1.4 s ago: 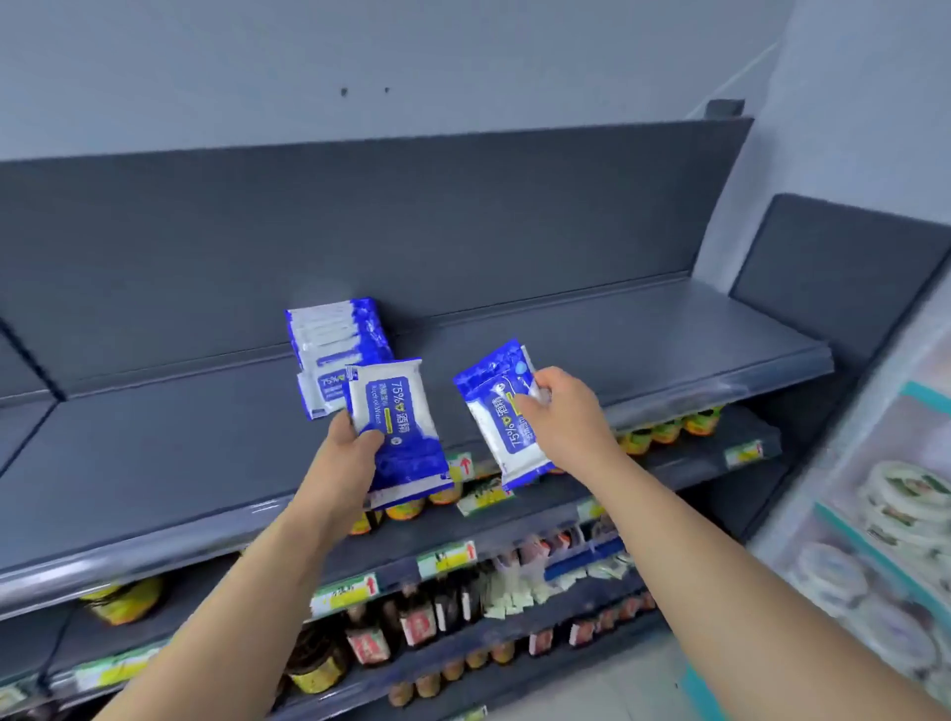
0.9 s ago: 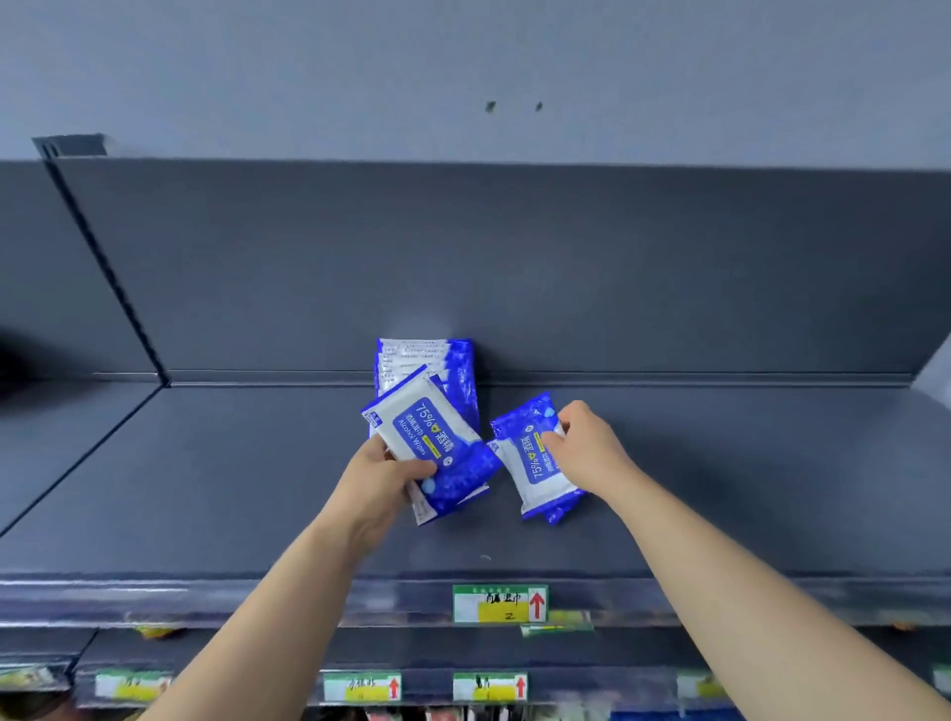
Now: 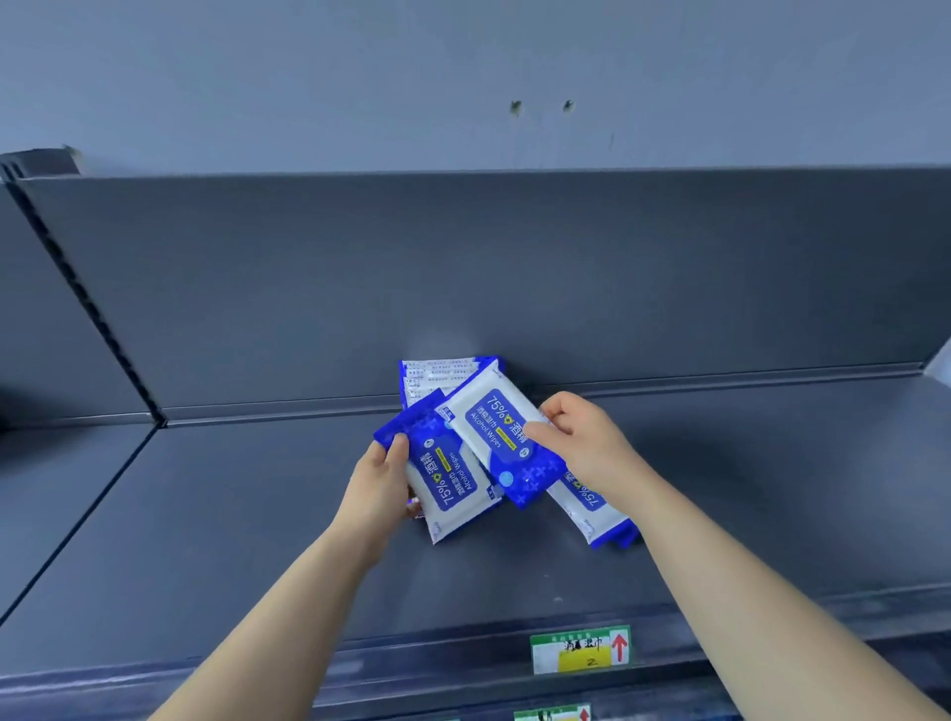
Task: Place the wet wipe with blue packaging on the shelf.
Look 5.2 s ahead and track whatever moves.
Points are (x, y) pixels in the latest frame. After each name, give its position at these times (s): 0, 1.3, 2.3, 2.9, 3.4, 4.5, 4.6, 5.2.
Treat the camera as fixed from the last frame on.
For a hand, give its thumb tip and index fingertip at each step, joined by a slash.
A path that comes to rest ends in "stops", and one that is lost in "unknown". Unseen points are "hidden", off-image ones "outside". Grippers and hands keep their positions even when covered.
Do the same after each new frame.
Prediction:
blue alcohol wipes pack: (502, 431) (472, 491) hidden hidden hidden hidden hidden hidden
blue alcohol wipes pack: (441, 468) (443, 530) hidden hidden hidden hidden hidden hidden
blue alcohol wipes pack: (590, 502) (590, 502) (492, 461) (471, 464) hidden hidden hidden hidden
blue alcohol wipes pack: (624, 534) (624, 534) (624, 534) (596, 462) (478, 494) (480, 483) (480, 486) (460, 550)
left hand: (406, 437)/(425, 445) (454, 498)/(423, 458) (476, 486)/(424, 444) (454, 481)/(414, 424) (456, 495)/(421, 451) (451, 488)/(436, 440) (449, 488)/(430, 450) (630, 632)/(623, 606)
right hand: (527, 423)/(540, 430) (551, 435)/(546, 433) (506, 485)/(512, 465) (596, 447)/(596, 435) (468, 483)/(469, 439) (506, 480)/(503, 436) (512, 483)/(513, 440) (733, 647)/(736, 602)

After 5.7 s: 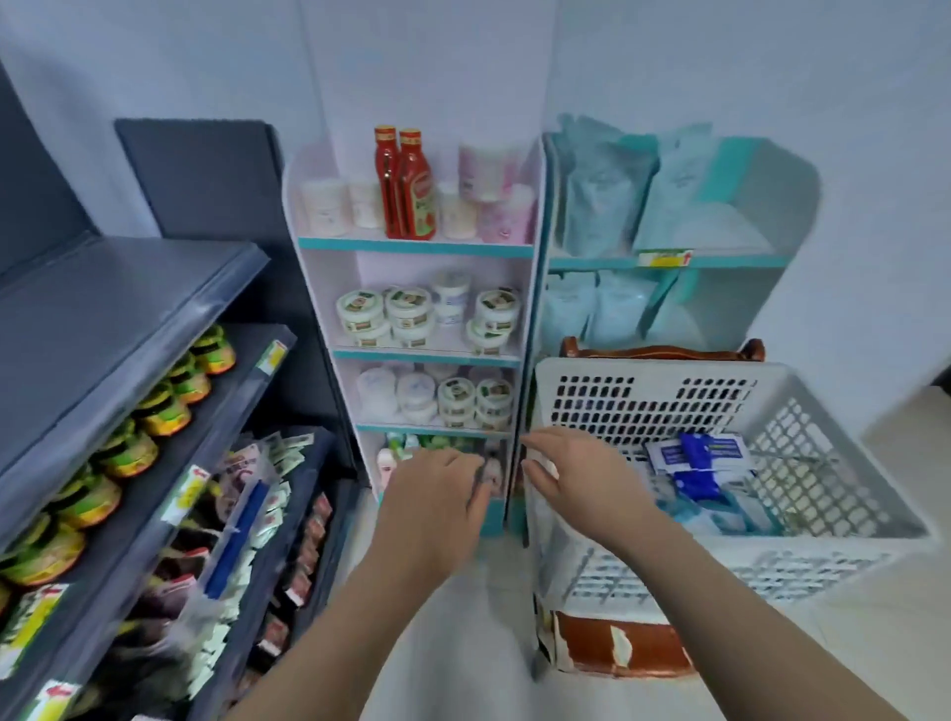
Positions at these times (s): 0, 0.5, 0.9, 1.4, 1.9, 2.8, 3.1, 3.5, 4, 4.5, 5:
blue alcohol wipes pack: hidden (636, 472) (593, 482) (588, 485) (644, 462) (628, 470) (623, 459) (591, 414) (229, 524) outside outside
blue alcohol wipes pack: hidden (620, 467) (620, 467) (614, 465) (655, 443) (626, 450) (619, 437) (580, 383) (206, 467) outside hidden
blue alcohol wipes pack: (715, 453) (715, 453) (715, 453) (715, 453) (715, 453) (684, 464) (671, 450) (619, 370) (291, 402) outside outside
blue alcohol wipes pack: hidden hidden hidden hidden hidden (694, 488) (672, 436) (633, 345) (316, 349) outside outside
left hand: (485, 481)/(475, 491) (628, 452)/(616, 450) (588, 474)/(570, 472) (587, 480)/(574, 476) (635, 446)/(628, 449) (615, 456)/(607, 457) (617, 448)/(596, 438) (578, 407)/(559, 399) (181, 538)/(157, 524) outside outside
right hand: (525, 458)/(520, 446) (697, 444)/(689, 439) (653, 455)/(655, 453) (628, 472)/(634, 477) (673, 449)/(662, 453) (690, 457)/(690, 455) (676, 451)/(679, 452) (625, 368)/(620, 367) (296, 401)/(312, 403) outside outside

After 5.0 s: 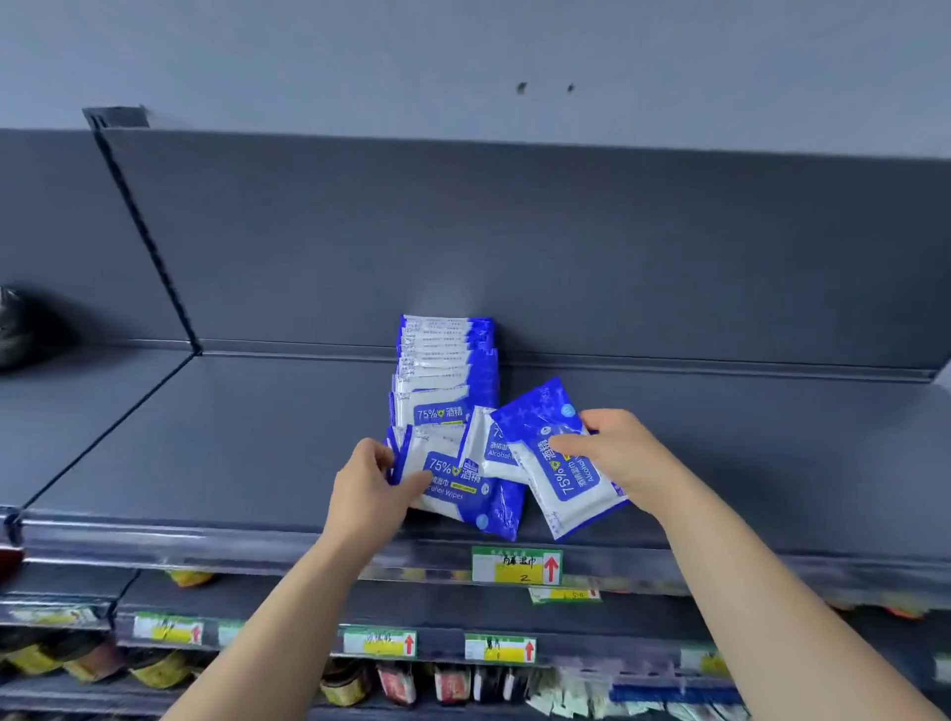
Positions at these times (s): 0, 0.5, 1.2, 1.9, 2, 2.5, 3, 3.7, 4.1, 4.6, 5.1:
blue alcohol wipes pack: (458, 482) (462, 498) (415, 439) (388, 441) (388, 442) hidden hidden hidden hidden hidden hidden
blue alcohol wipes pack: (560, 458) (562, 442) (512, 443) (515, 408) (503, 421) (447, 468) (448, 474) (446, 481) (400, 487) hidden hidden
blue alcohol wipes pack: (496, 444) (495, 430) (458, 441) (442, 444) (431, 444) hidden hidden hidden hidden hidden hidden
left hand: (427, 472)/(394, 469) (439, 499)/(397, 458) (422, 428)/(400, 430) (434, 466)/(394, 439) (432, 466)/(396, 438) (426, 460)/(403, 420) (422, 461)/(370, 395) (428, 463)/(402, 402) (510, 524)/(515, 477) unknown
right hand: (547, 445)/(557, 446) (546, 429)/(557, 428) (501, 429)/(511, 430) (521, 419)/(547, 384) (515, 435)/(532, 416) (475, 459)/(509, 444) (484, 455)/(512, 394) (481, 463)/(501, 430) (579, 545)/(603, 507) unknown

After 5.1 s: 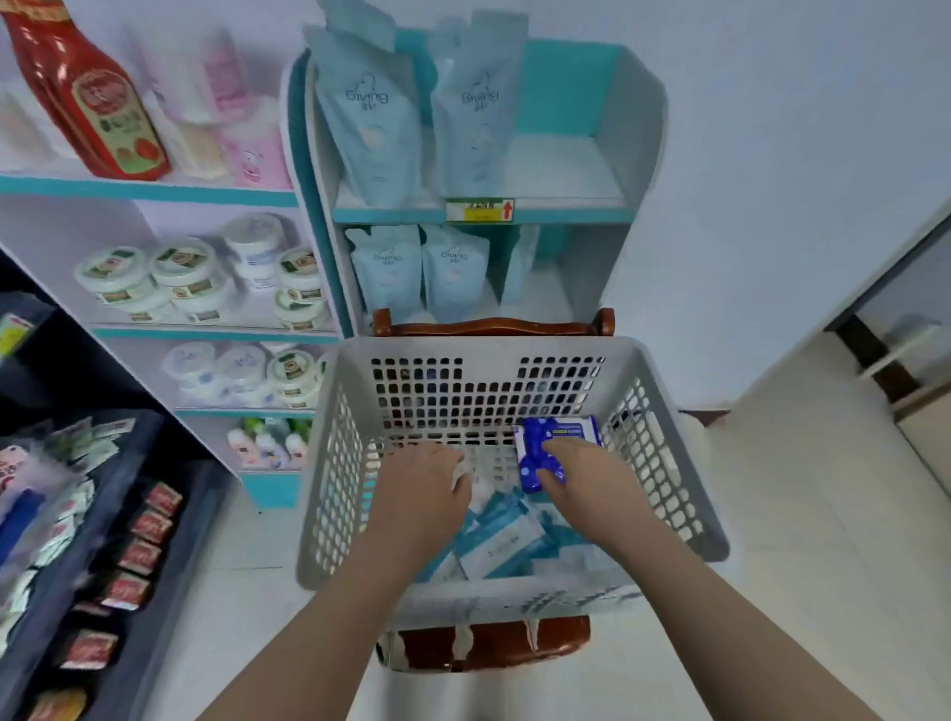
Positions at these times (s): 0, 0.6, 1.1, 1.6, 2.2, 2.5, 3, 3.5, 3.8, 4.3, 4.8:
blue alcohol wipes pack: (559, 437) (559, 437) (531, 444) (488, 462) (530, 457) (534, 460) (477, 461) (453, 434) (353, 430) outside hidden
blue alcohol wipes pack: hidden hidden hidden (539, 423) (539, 423) (544, 426) (482, 474) (461, 457) (394, 456) outside hidden
blue alcohol wipes pack: hidden hidden hidden (555, 438) (583, 417) (582, 422) (552, 430) (525, 389) (459, 356) outside hidden
blue alcohol wipes pack: hidden hidden hidden hidden hidden hidden (525, 472) (510, 438) (425, 405) outside hidden
left hand: (468, 460)/(464, 442) (520, 425)/(514, 425) (532, 436)/(514, 428) (488, 457)/(478, 445) (523, 448)/(518, 445) (532, 451)/(523, 445) (474, 451)/(456, 443) (453, 428)/(440, 422) (353, 436)/(345, 428) outside unknown
right hand: (543, 463)/(546, 458) (588, 426)/(590, 420) (569, 449)/(557, 442) (568, 472)/(568, 438) (590, 443)/(589, 442) (587, 449)/(585, 446) (556, 455)/(563, 461) (532, 413)/(527, 408) (457, 376)/(465, 380) outside outside

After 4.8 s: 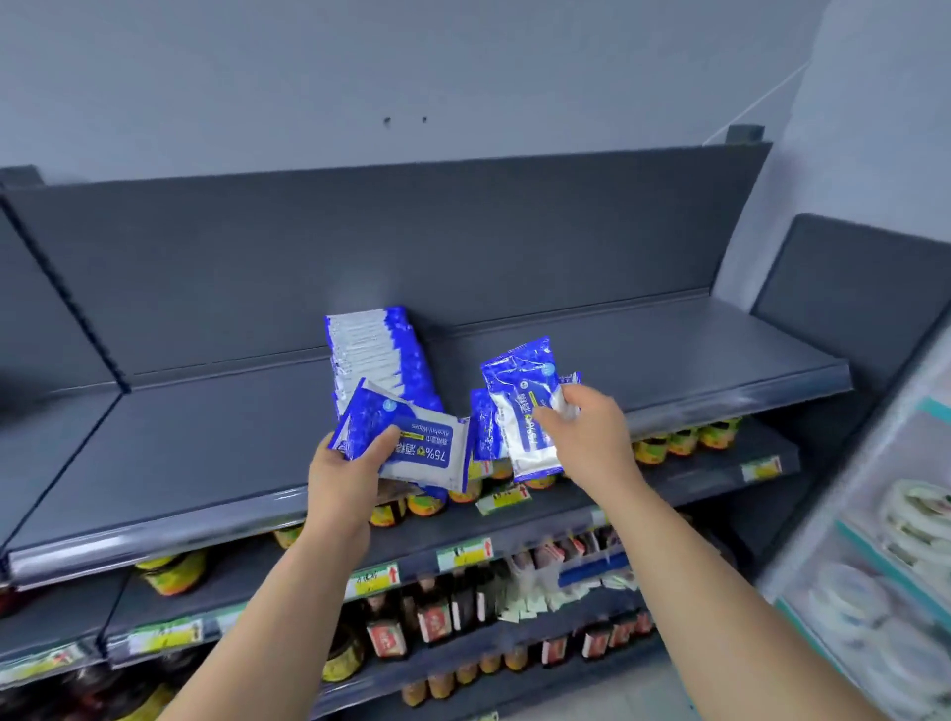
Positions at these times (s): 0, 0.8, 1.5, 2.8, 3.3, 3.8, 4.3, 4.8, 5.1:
blue alcohol wipes pack: (404, 437) (407, 401) (370, 405) (361, 409) (358, 447) (343, 430) (338, 405) hidden hidden
blue alcohol wipes pack: (428, 491) (405, 357) (422, 368) (435, 356) (404, 408) (403, 417) (391, 401) (397, 407) (399, 405)
blue alcohol wipes pack: (529, 409) (480, 341) (480, 341) (480, 341) (480, 341) (480, 341) (480, 341) (486, 362) (489, 359)
blue alcohol wipes pack: (487, 425) (461, 385) stops
left hand: (398, 430)/(384, 425) (391, 390)/(375, 384) (349, 404)/(355, 397) (366, 418)/(316, 378) (349, 422)/(355, 410) (373, 424)/(335, 394) (366, 415)/(337, 380) (372, 433)/(379, 401) (390, 429)/(380, 403)
right hand: (542, 409)/(569, 425) (426, 370)/(423, 357) (446, 362)/(442, 365) (453, 351)/(454, 354) (427, 406)/(418, 394) (414, 427)/(416, 381) (401, 408)/(397, 357) (481, 384)/(488, 361) (485, 383)/(489, 358)

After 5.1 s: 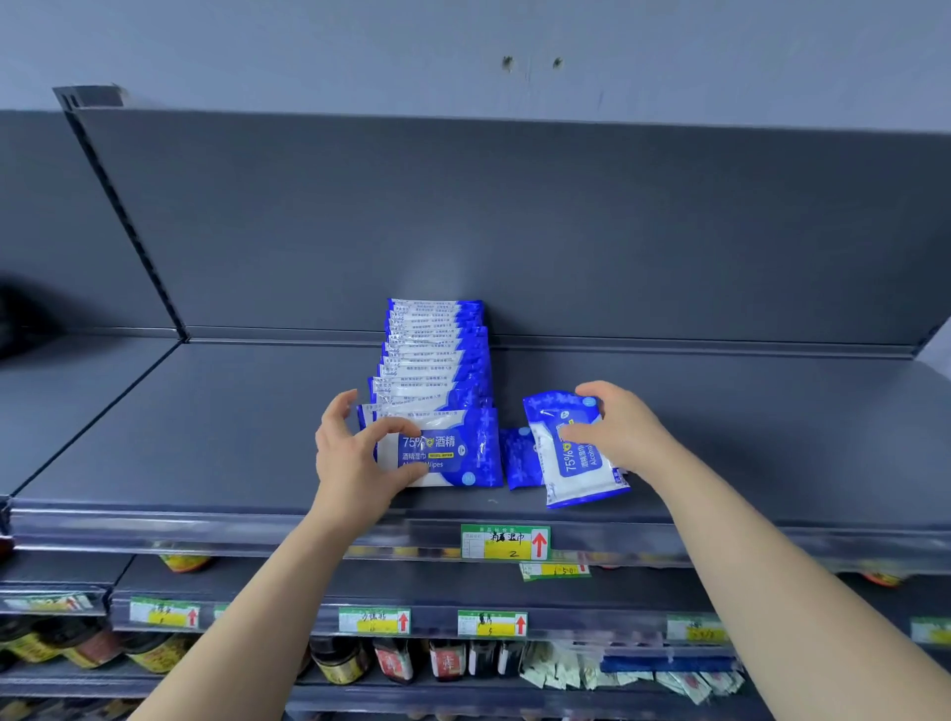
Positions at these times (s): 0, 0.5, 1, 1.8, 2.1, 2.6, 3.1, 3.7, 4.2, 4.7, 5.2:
blue alcohol wipes pack: (574, 447) (459, 439) (429, 451) hidden hidden hidden hidden hidden hidden hidden hidden
blue alcohol wipes pack: (522, 458) (522, 458) (562, 461) (459, 437) (437, 443) (434, 464) (435, 478) stops
left hand: (426, 466)/(420, 434) (437, 462)/(410, 430) (409, 455)/(388, 422) (417, 461)/(401, 453) (418, 475)/(388, 442) (403, 474)/(375, 420) (394, 447)/(400, 424) (380, 384)/(378, 382) (407, 348)/(412, 341) (405, 336)/(412, 331) (492, 389)/(498, 394)
right hand: (562, 432)/(574, 397) (482, 458)/(491, 431) (567, 461)/(557, 426) (460, 459)/(479, 431) (482, 435)/(498, 406) (459, 464)/(471, 453) (444, 471)/(482, 381) (451, 402)/(490, 355) (448, 367)/(455, 356) (443, 339)/(483, 320) (551, 401)/(571, 372)

